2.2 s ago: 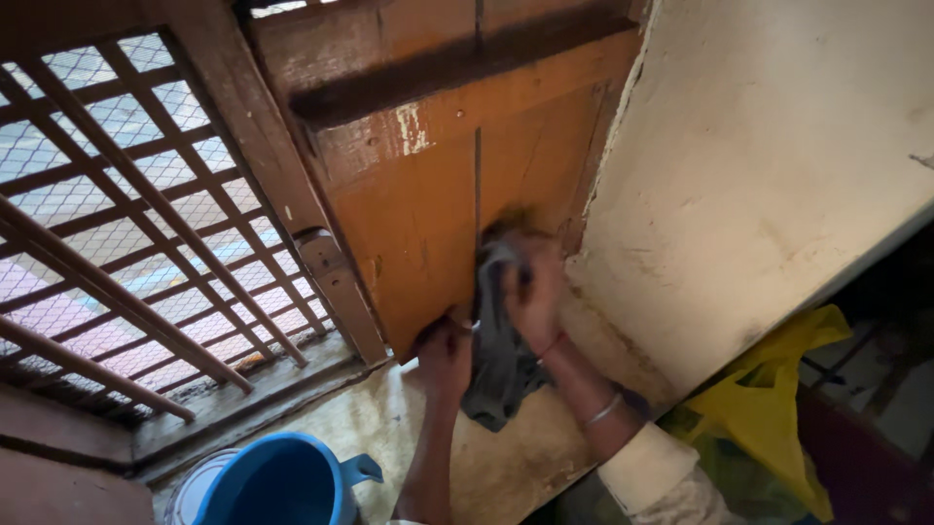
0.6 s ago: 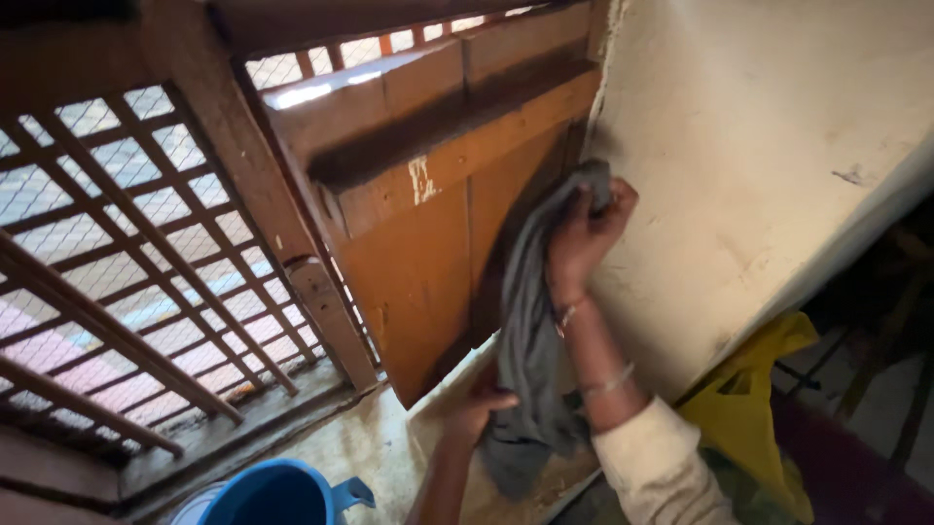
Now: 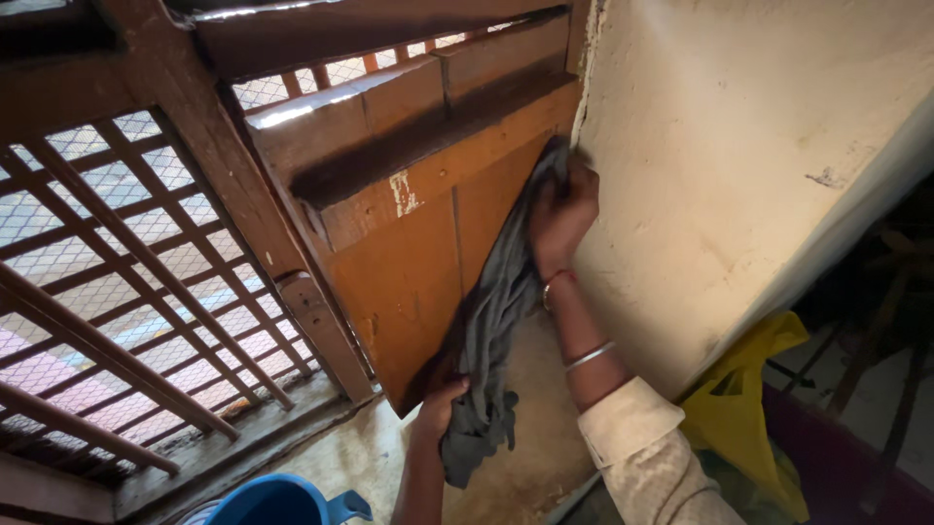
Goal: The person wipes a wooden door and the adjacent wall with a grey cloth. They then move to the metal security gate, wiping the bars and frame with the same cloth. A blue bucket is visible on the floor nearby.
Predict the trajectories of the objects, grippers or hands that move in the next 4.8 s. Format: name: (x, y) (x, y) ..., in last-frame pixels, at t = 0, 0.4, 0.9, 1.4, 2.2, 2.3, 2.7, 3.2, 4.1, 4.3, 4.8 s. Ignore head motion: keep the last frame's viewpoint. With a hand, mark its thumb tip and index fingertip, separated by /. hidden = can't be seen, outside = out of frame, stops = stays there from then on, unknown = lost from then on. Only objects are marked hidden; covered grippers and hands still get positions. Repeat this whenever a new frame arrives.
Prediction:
grey cloth: (493, 321) (491, 323) (484, 366) (485, 343) (481, 356) (481, 358) (479, 369) (478, 380) stops
brown wooden shutter door: (423, 204) (419, 209) (412, 202) (413, 203) (405, 200) (403, 200) (399, 199) stops
left hand: (466, 380)/(465, 348) (461, 379)/(456, 343) (459, 374)/(456, 343) (456, 380)/(457, 341) (451, 378)/(449, 343) stops
right hand: (554, 182)/(568, 155) (556, 188)/(556, 151) (528, 269)/(532, 243) (538, 227)/(538, 197) (546, 248)/(548, 216) (540, 263)/(540, 235) (537, 300)/(535, 267) (526, 306)/(521, 275) (529, 316)/(525, 289) (540, 307)/(547, 291) (533, 300)/(534, 294)

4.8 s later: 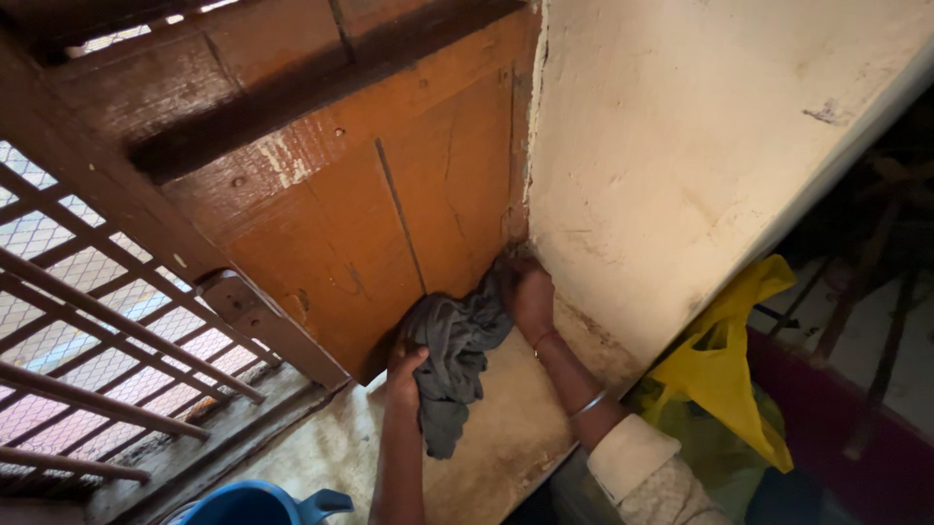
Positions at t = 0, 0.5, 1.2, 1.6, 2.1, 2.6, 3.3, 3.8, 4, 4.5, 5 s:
grey cloth: (455, 350) (452, 357) (456, 354) (445, 372) (444, 370) (442, 346) (440, 340) (437, 342) (437, 324) (430, 340) (431, 340)
brown wooden shutter door: (344, 166) (351, 167) (346, 171) (346, 169) (360, 167) (357, 170) (364, 168) (357, 164) (364, 166) (359, 161) (374, 165)
left hand: (423, 352)/(419, 317) (411, 346)/(417, 322) (406, 337)/(407, 323) (405, 338)/(409, 325) (403, 339)/(407, 323) (391, 346)/(404, 328) (385, 350)/(392, 325) (380, 350)/(395, 326) (384, 350)/(394, 326) (380, 352)/(398, 326) (394, 347)/(400, 321)
right hand: (506, 264)/(507, 257) (490, 302)/(490, 296) (501, 274)/(514, 250) (464, 315)/(467, 294) (469, 295)/(480, 274) (498, 250)/(511, 233) (500, 238)/(505, 220) (477, 254)/(480, 236) (507, 215)/(513, 197) (456, 237)/(462, 220) (436, 224)/(431, 207)

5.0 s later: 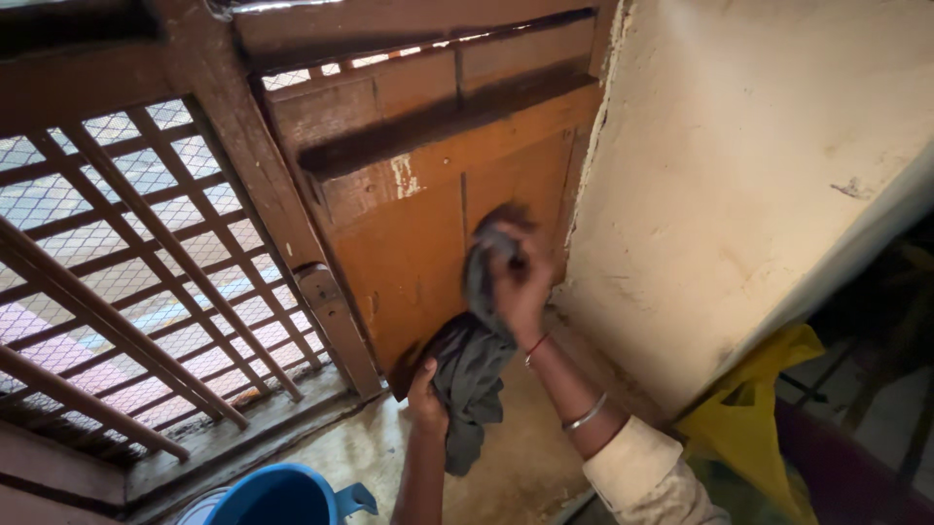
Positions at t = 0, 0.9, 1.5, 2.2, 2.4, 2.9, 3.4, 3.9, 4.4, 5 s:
grey cloth: (473, 357) (460, 344) (464, 373) (468, 397) (470, 402) (496, 405) (518, 434) (518, 432) (518, 433) (514, 426)
brown wooden shutter door: (436, 194) (430, 184) (427, 185) (430, 191) (431, 189) (450, 198) (461, 211) stops
left hand: (431, 363)/(437, 339) (428, 362)/(442, 345) (432, 361)/(448, 342) (446, 365)/(454, 353) (451, 365)/(462, 356) (477, 380)/(491, 368) (535, 416)/(532, 411) (535, 409)/(531, 404) (534, 407)/(531, 405) (518, 391)/(522, 390)
right hand: (498, 248)/(497, 232) (462, 209)/(452, 177) (465, 280)/(454, 252) (469, 335)/(457, 317) (476, 342)/(459, 326) (516, 344)/(515, 326) (548, 382)/(540, 383) stops

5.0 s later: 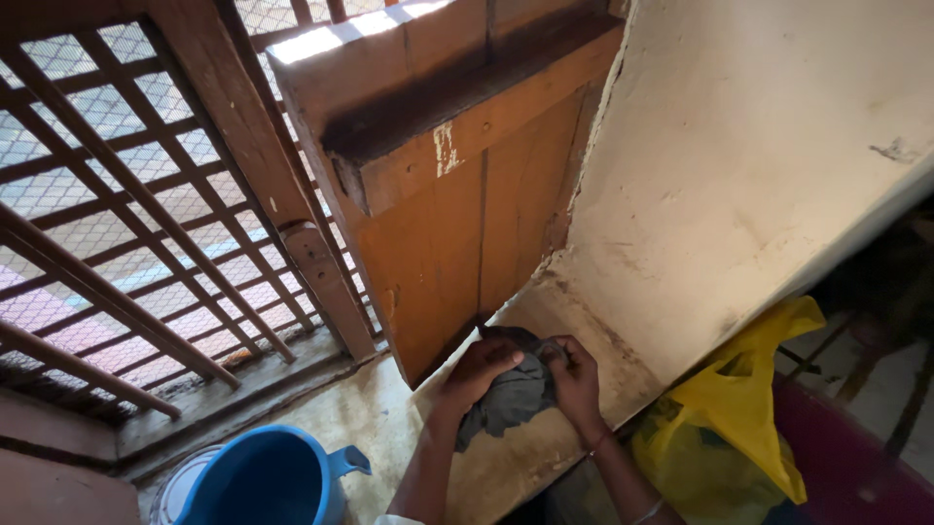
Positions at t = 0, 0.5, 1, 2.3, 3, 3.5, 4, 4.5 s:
grey cloth: (512, 391) (501, 382) (501, 384) (504, 391) (509, 389) (517, 387) (500, 394) (454, 344)
left hand: (517, 357)/(521, 355) (497, 339)/(499, 339) (499, 337)/(500, 331) (510, 347)/(497, 312) (516, 346)/(502, 317) (513, 340)/(499, 310) (448, 340)/(375, 363) (400, 329)/(374, 305)
right hand: (548, 350)/(544, 348) (533, 347)/(535, 334) (530, 345)/(533, 340) (533, 350)/(565, 311) (538, 347)/(545, 331) (530, 358)/(538, 331) (515, 376)/(509, 337) (462, 233)/(490, 223)

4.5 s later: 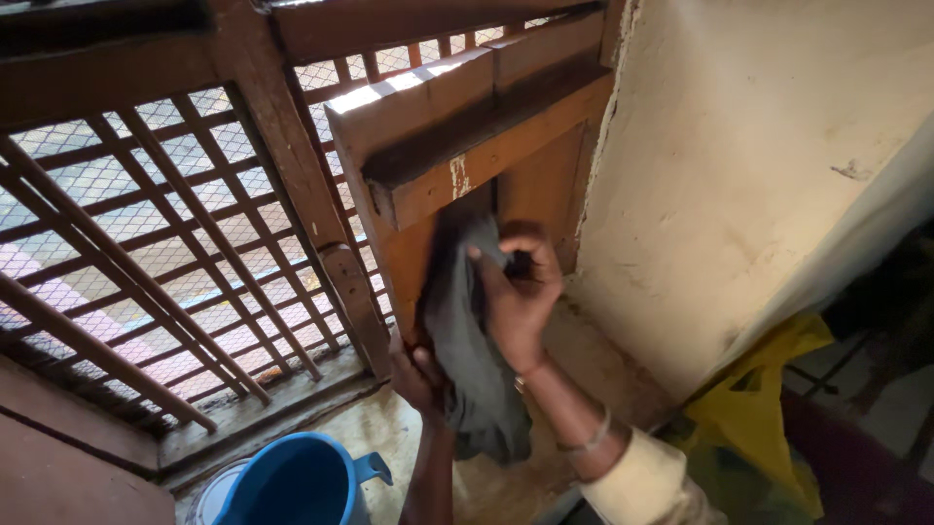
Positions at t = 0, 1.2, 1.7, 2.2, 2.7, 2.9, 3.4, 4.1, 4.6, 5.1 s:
grey cloth: (470, 350) (463, 393) (478, 325) (509, 294) (489, 334) (509, 304) (521, 314) (540, 279) (490, 305) (594, 318)
brown wooden shutter door: (470, 197) (455, 189) (447, 184) (452, 187) (446, 186) (451, 188) (447, 192) (451, 190) (456, 191) (454, 181)
left hand: (420, 346)/(396, 327) (385, 364)/(393, 325) (388, 347)/(397, 334) (391, 343)/(402, 331) (389, 341)/(398, 333) (391, 344)/(399, 333) (391, 345)/(395, 334) (393, 349)/(401, 335) (395, 346)/(404, 338) (390, 338)/(403, 332)
right hand: (475, 254)/(499, 244) (410, 349)/(387, 325) (492, 232)/(468, 203) (548, 200)/(549, 150) (489, 271)/(470, 233) (543, 209)/(550, 156) (543, 231)/(554, 188) (600, 139)/(626, 103) (494, 223)/(478, 185) (655, 214)/(670, 181)

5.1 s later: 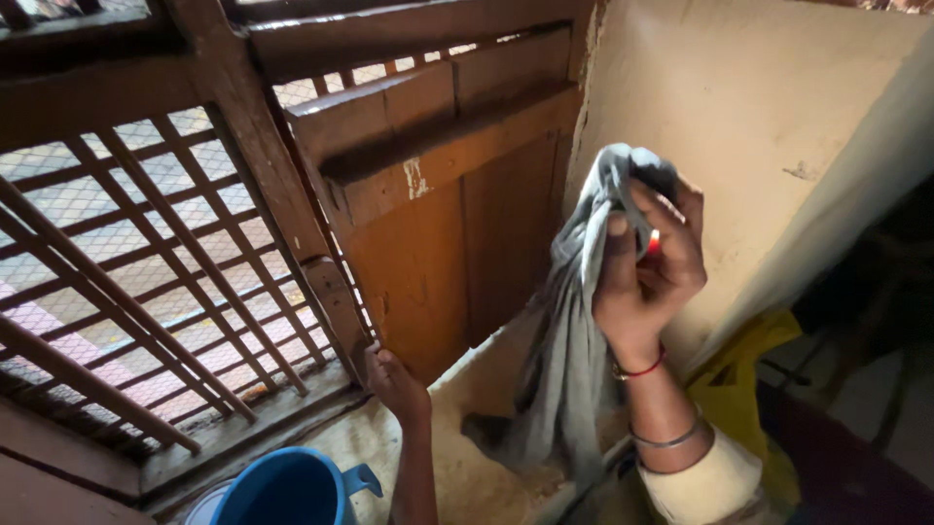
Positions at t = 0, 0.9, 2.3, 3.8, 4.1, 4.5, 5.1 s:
grey cloth: (569, 314) (527, 445) (580, 438) (531, 411) (533, 413) (541, 418) (519, 391)
brown wooden shutter door: (438, 198) (466, 228) (687, 226) stops
left hand: (381, 351)/(393, 346) (394, 359)/(414, 348) (532, 414)/(572, 396) (532, 384)/(516, 361) (535, 384)/(508, 355) (529, 411)/(518, 371) (516, 300)/(511, 291)
right hand: (617, 217)/(627, 187) (536, 474)/(541, 391) (581, 447)/(614, 372) (521, 441)/(548, 369) (517, 440)/(536, 384) (531, 426)/(567, 381) (523, 438)/(538, 369)

